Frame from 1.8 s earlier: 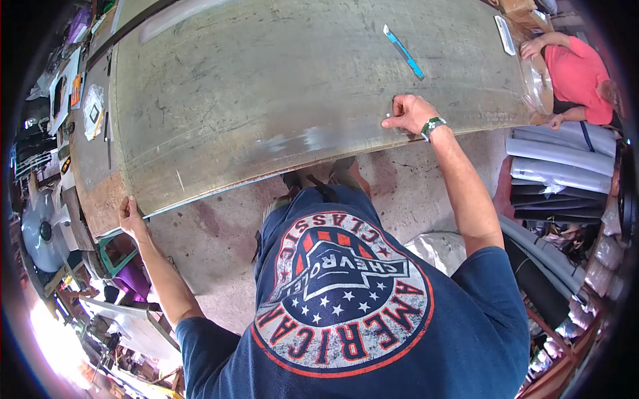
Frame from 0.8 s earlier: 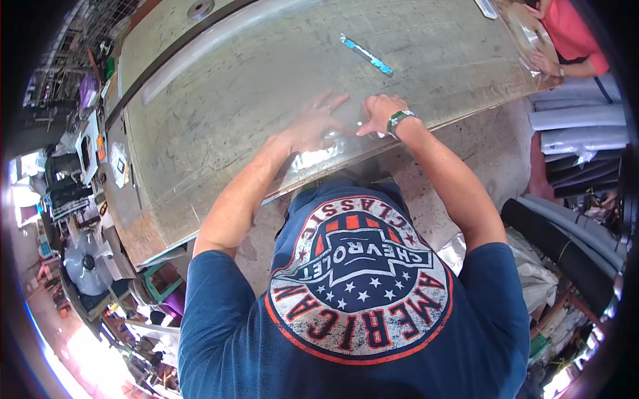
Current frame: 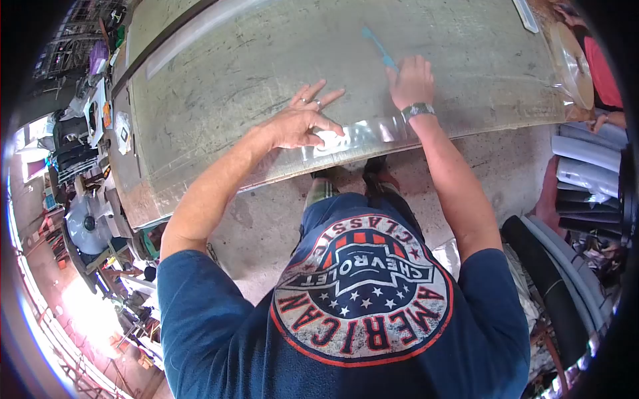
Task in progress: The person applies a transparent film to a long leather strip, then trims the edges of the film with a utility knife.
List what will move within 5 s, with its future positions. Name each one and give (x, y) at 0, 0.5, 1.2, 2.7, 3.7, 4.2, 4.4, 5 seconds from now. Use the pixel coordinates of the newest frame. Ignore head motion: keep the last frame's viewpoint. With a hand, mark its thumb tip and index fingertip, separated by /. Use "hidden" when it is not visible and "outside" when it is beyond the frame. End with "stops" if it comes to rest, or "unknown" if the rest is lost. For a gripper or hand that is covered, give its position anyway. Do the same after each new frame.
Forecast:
blue utility knife: (380, 49) (413, 59) (351, 179) (389, 167) (371, 108) stops
transparent film strip: (255, 165) (251, 168) (242, 171) (249, 169) (238, 186) (229, 196) (243, 185) (229, 210)
left hand: (319, 147)/(342, 134) (316, 148)/(337, 137) (315, 146)/(339, 135) (308, 143)/(337, 134) (201, 228)/(206, 234) (201, 205)/(205, 186) (208, 201)/(209, 181) (197, 214)/(212, 194)
right hand: (389, 68)/(402, 65) (422, 42)/(433, 41) (337, 169)/(338, 164) (367, 154)/(380, 135) (327, 163)/(311, 147) (254, 208)/(243, 200) (250, 210)/(248, 196) (220, 233)/(231, 231)

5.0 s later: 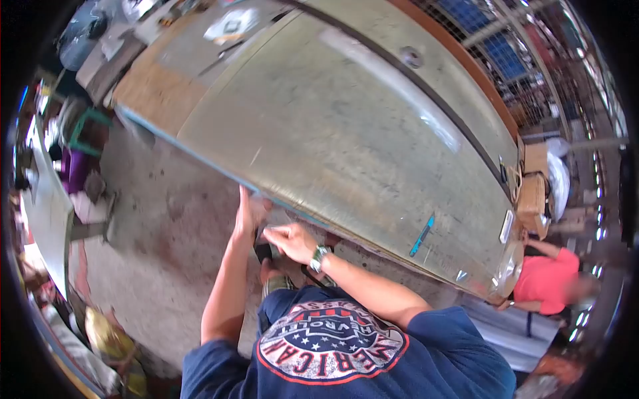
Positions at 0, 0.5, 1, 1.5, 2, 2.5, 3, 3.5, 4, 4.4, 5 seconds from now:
blue utility knife: (422, 235) (422, 235) (422, 235) (422, 235) (422, 235) (425, 233) (426, 228) (439, 204) stops
transparent film strip: (272, 214) (393, 222) (415, 90) (396, 89) (402, 94) (402, 94) hidden hidden hidden hidden hidden
transparent film strip: hidden hidden hidden hidden hidden (459, 258) (466, 264) (445, 257) (348, 174) (268, 153) (254, 156)
left hand: (237, 184)/(267, 183) (337, 269)/(333, 271) (349, 42)/(341, 47) (332, 36)/(326, 34) (323, 30)/(317, 28) (398, 181)/(402, 166) (414, 228)/(418, 223) (364, 221)/(357, 201) (302, 157)/(287, 130) (204, 124)/(190, 104) (196, 124)/(183, 115)
right hand: (265, 231)/(264, 235) (469, 183)/(453, 180) (490, 141)/(484, 141) (460, 134)/(461, 141) (475, 150)/(472, 153) (427, 230)/(434, 234) (431, 231)/(432, 232) (446, 212)/(445, 208) (362, 201)/(363, 202) (346, 199)/(348, 200) (343, 203)/(345, 206)

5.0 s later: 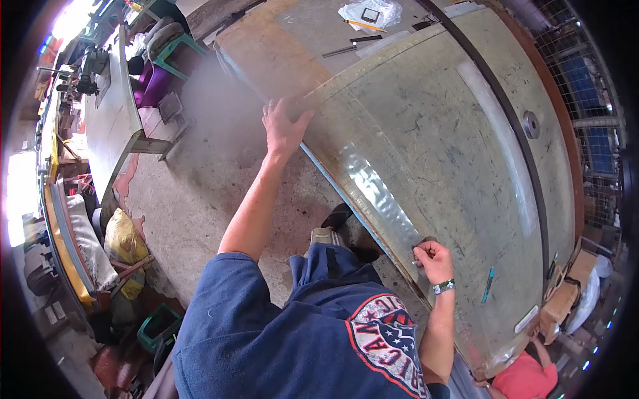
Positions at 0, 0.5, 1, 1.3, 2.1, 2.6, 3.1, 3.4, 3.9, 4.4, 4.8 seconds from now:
transparent film strip: (359, 175) (360, 172) (383, 201) (414, 240) (427, 260) (422, 259) (421, 255) (427, 260) (427, 264) (434, 278) (442, 286)
left hand: (308, 112)/(296, 96) (305, 108)/(299, 99) (298, 105)/(294, 97) (302, 103)/(295, 94) (294, 98)/(289, 91) (294, 97)/(289, 90) (298, 100)/(293, 93) (295, 96)/(290, 90) (445, 297)/(458, 303) (442, 290)/(450, 299) (440, 290)/(449, 298)
right hand: (416, 250)/(416, 252) (415, 249)/(416, 250) (426, 265)/(430, 268) (446, 297)/(448, 297) (449, 306)/(451, 307) (452, 306)/(454, 308) (451, 305)/(456, 309) (450, 305)/(456, 309) (450, 306)/(457, 307) (452, 309)/(458, 307) (488, 298)/(493, 299)

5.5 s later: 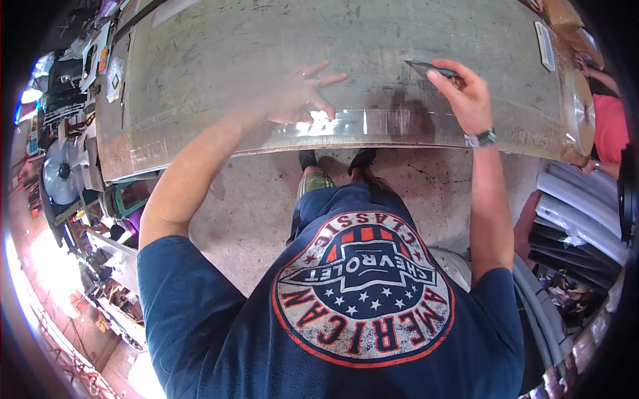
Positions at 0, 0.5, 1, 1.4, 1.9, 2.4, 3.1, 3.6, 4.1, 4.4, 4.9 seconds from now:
blue utility knife: (435, 70) (415, 162) (339, 148) (337, 148) (332, 143) (383, 164) (370, 86) stops
transparent film strip: (245, 136) (237, 133) (237, 131) (238, 132) (240, 133) (246, 134) (219, 129) (261, 95) (249, 13) outside outside
left hand: (304, 124)/(332, 116) (303, 120)/(329, 115) (301, 120)/(330, 117) (302, 121)/(330, 117) (302, 121)/(332, 117) (300, 116)/(328, 115) (272, 115)/(266, 110) (250, 90)/(248, 78) (151, 54)/(149, 56) (151, 19)/(148, 24) (152, 18)/(151, 23)
right hand: (434, 72)/(433, 70) (401, 137)/(385, 144) (322, 134)/(326, 133) (320, 132)/(324, 130) (315, 129)/(321, 128) (367, 140)/(378, 121) (329, 94)/(329, 70) (254, 98)/(264, 90) outside outside outside

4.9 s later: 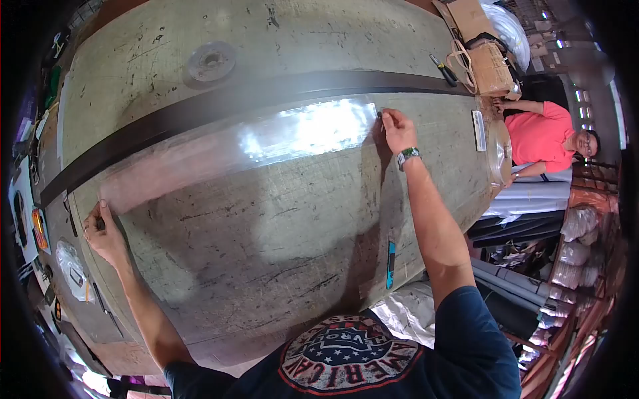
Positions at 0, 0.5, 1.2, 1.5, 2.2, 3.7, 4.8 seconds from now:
blue utility knife: (390, 263) (390, 263) (389, 258) (400, 235) (389, 224) stops
transparent film strip: (240, 148) (235, 135) hidden hidden hidden hidden hidden
transparent film strip: hidden hidden (432, 253) (402, 271) (307, 328) (388, 289) (238, 336)
left hand: (103, 202)/(101, 204) (103, 225)/(96, 219) (377, 289)/(377, 284) (364, 314)/(360, 314) (302, 353)/(295, 354) (391, 301)/(385, 300) (181, 370)/(180, 364)
right hand: (384, 115)/(383, 113) (427, 179)/(426, 173) (392, 270)/(396, 264) (414, 242)/(413, 235) (335, 328)/(332, 324) (410, 292)/(406, 291) (324, 334)/(323, 327)

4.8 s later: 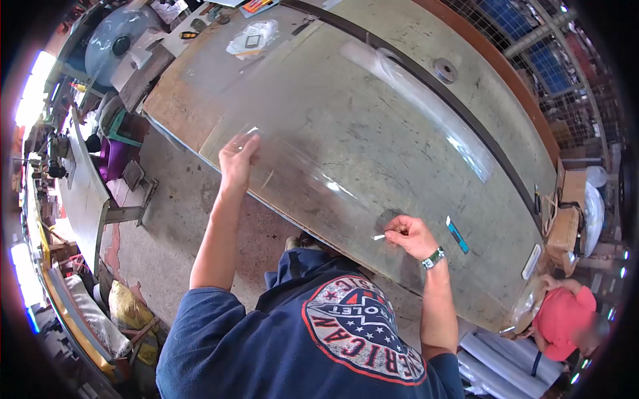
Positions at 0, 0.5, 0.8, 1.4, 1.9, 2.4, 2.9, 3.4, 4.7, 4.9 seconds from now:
round metal weight: (444, 70) (444, 70) (444, 70) (444, 70) (444, 70) (444, 69) (416, 58) (376, 58) (380, 67) (380, 67)
transparent film strip: (319, 180) (315, 185) (313, 192) (318, 164) (318, 164) (318, 164) (318, 164) (318, 164) (325, 210) (313, 197)
left hand: (258, 134)/(260, 135) (234, 132)/(213, 119) (234, 132)/(218, 117) (366, 85)/(378, 71) (361, 70)/(373, 50) (359, 70)/(364, 49) (363, 65)/(367, 40) (360, 48)/(361, 43) (266, 160)/(257, 141) (261, 159)/(251, 143)
right hand: (386, 233)/(386, 232) (397, 194)/(406, 188) (406, 120)/(412, 107) (378, 77)/(374, 63) (385, 70)/(386, 57) (434, 75)/(457, 65) (409, 66)/(426, 50) (370, 71)/(388, 49) (367, 251)/(384, 230) (369, 246)/(376, 237)

